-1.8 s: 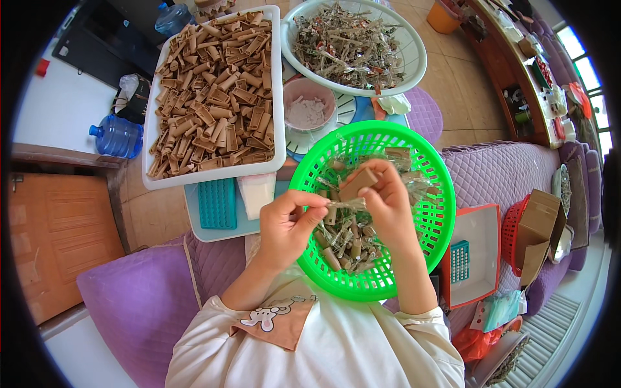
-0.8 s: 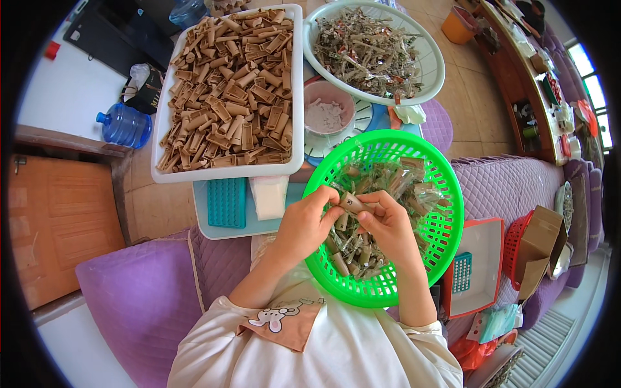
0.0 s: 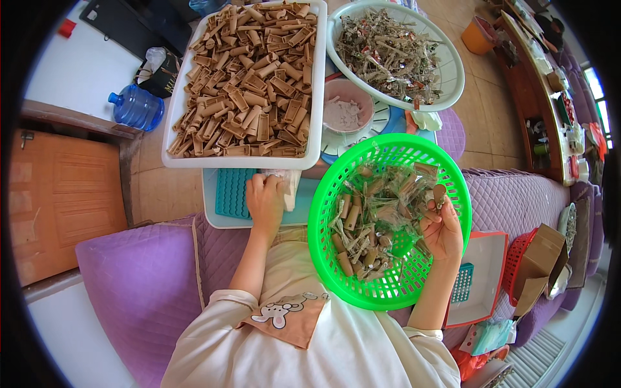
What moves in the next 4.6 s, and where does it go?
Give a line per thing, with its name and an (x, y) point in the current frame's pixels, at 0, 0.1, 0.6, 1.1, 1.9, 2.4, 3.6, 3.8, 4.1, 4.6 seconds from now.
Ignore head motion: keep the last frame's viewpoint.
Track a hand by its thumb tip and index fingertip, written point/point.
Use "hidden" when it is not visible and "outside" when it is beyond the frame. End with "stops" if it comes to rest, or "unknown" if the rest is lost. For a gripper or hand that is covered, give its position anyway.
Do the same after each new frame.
brown cylindrical tube: (439, 195) (439, 194) (433, 191) (440, 187) (432, 201) (404, 198) (393, 217) (387, 221) (395, 215) (390, 220)
small clear plastic bag: hidden hidden hidden (279, 188) (384, 188) (390, 197) (390, 219) (387, 219) (397, 211) (390, 213)
left hand: (282, 185)/(279, 180) (283, 185)/(280, 181) (276, 184)/(268, 170) (267, 194)/(265, 187) (369, 200)/(367, 171) (378, 210)/(382, 175) (388, 236)/(390, 190) (389, 231)/(391, 187) (395, 218)/(393, 179) (385, 205)/(385, 179)
right hand: (448, 204)/(439, 188) (449, 203)/(440, 188) (446, 201)/(439, 185) (448, 198)/(442, 184) (425, 216)/(451, 207) (408, 214)/(422, 196) (386, 238)/(399, 219) (376, 244)/(385, 223) (400, 221)/(405, 194) (398, 201)/(391, 191)

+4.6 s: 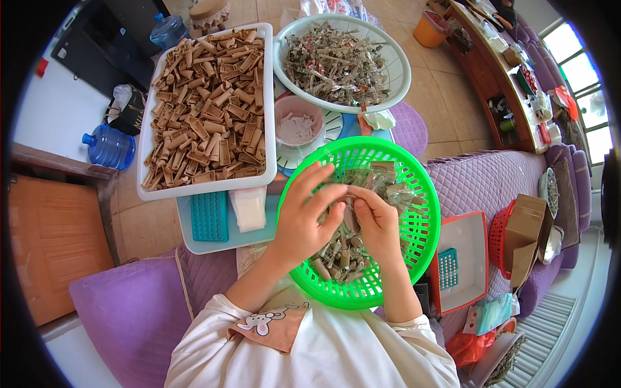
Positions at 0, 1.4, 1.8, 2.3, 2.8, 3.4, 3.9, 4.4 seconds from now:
small clear plastic bag: (349, 210) (339, 205) (341, 207) (332, 210) (345, 208) (341, 205) (339, 210) (358, 222)
left hand: (342, 204)/(336, 179) (339, 201)/(330, 195) (337, 203)/(330, 193) (311, 178)/(306, 175) (346, 209)/(329, 198) (339, 198)/(333, 192) (338, 197)/(330, 192) (307, 161)/(311, 160)
right hand: (356, 199)/(348, 191) (346, 206)/(344, 199) (351, 206)/(347, 199) (344, 221)/(338, 215) (354, 203)/(347, 196) (350, 203)/(347, 195) (345, 215)/(345, 208) (367, 229)/(364, 225)

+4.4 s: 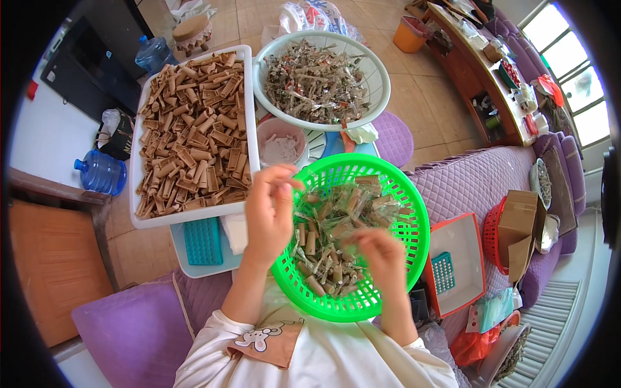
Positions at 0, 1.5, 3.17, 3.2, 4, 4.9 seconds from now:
brown cylindrical tube: hidden (351, 247) (387, 251) (384, 250) (384, 250) hidden
small clear plastic bag: (345, 239) (357, 242) (384, 238) (371, 246) (371, 246) hidden
left hand: (289, 186)/(294, 185) (340, 225)/(332, 229) (292, 216)/(296, 214) (291, 216)/(294, 214) (290, 218)/(289, 215) (294, 221)/(300, 222)
right hand: (354, 245)/(351, 241) (367, 233)/(356, 221) (401, 212)/(399, 204) (389, 215)/(387, 208) (305, 259)/(304, 244) (360, 233)/(346, 224)

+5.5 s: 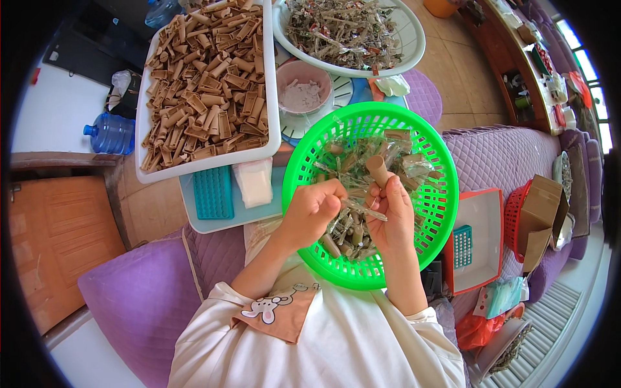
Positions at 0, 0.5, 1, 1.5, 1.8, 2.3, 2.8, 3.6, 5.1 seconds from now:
brown cylindrical tube: (378, 171) (380, 165) (346, 175) (385, 164) (386, 173) (388, 166) (397, 169) (395, 169) (399, 160)
small wrapped stick packet: (364, 210) (365, 199) (350, 192) (384, 180) hidden hidden hidden hidden hidden
small clear plastic bag: hidden hidden hidden hidden hidden hidden hidden (253, 182) (375, 164)
left hand: (343, 196)/(337, 207) (356, 198)/(343, 199) (345, 188)/(329, 188) (267, 185)/(260, 180) (255, 181)/(249, 169) (256, 179)/(253, 177) (254, 179)/(240, 160) (248, 187)/(246, 183) (368, 177)/(367, 147)
right hand: (397, 175)/(378, 175) (399, 170)/(382, 169) (359, 182)/(353, 167) (395, 176)/(391, 161) (395, 179)/(387, 166) (398, 176)/(391, 161) (404, 176)/(395, 163) (404, 177)/(392, 164) (401, 168)/(408, 152)

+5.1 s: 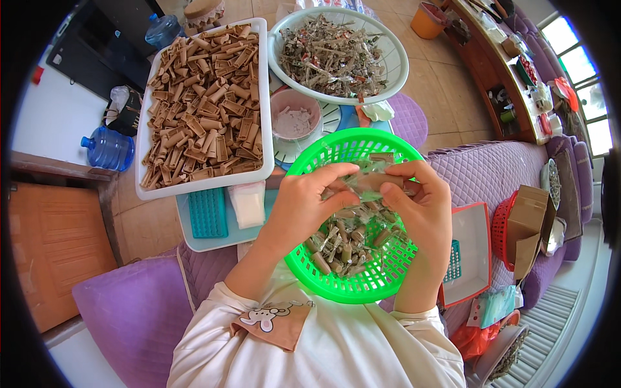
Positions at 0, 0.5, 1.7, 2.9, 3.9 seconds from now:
brown cylindrical tube: (380, 181) (370, 190) (356, 204) (358, 210) (351, 209)
small wrapped stick packet: hidden hidden (368, 210) (380, 207) hidden
small clear plastic bag: (359, 185) (358, 191) (353, 211) (363, 215) (358, 214)
left hand: (353, 198)/(352, 171) (360, 210)/(360, 179) (354, 202)/(360, 176) (346, 208)/(369, 180) (363, 216)/(349, 167)
right hand: (383, 188)/(389, 174) (378, 195)/(383, 181) (376, 204)/(383, 184) (393, 202)/(398, 192) (366, 228)/(373, 204)

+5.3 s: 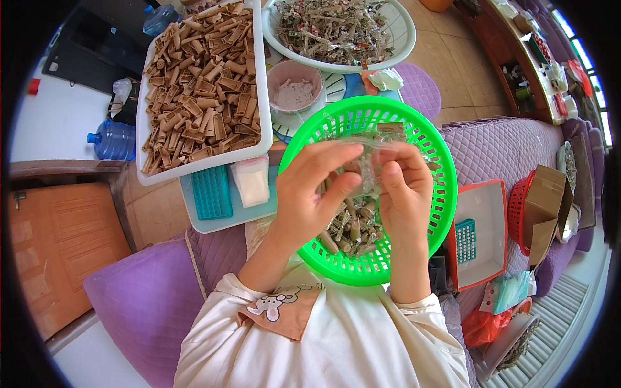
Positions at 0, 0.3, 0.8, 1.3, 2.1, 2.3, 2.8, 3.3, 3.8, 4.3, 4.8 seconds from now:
brown cylindrical tube: hidden hidden hidden (386, 189) (377, 204) (384, 228) (415, 215) (407, 155) stops
small clear plastic bag: (368, 167) (364, 165) (361, 170) (372, 179) (381, 192) (391, 216) (419, 213) (408, 160) stops
brown cylindrical tube: hidden hidden hidden hidden hidden hidden (326, 240) (326, 240) (324, 238) (326, 237) (394, 187)
left hand: (360, 179)/(359, 149) (356, 171)/(354, 146) (343, 156)/(348, 143) (273, 133)/(276, 132) (365, 176)/(346, 172) (365, 198)/(350, 193) (282, 249)/(276, 233) (99, 180)/(101, 181) (121, 175)/(132, 168) (111, 190)/(107, 186) (362, 235)/(366, 210)
right hand: (392, 160)/(386, 147) (372, 161)/(355, 148) (366, 162)/(355, 147) (388, 174)/(379, 167) (399, 158)/(394, 155) (399, 176)/(400, 185) (417, 192)/(432, 201) (418, 167)/(437, 136) (331, 243)/(343, 230) (333, 242)/(334, 230) (407, 189)/(401, 169)

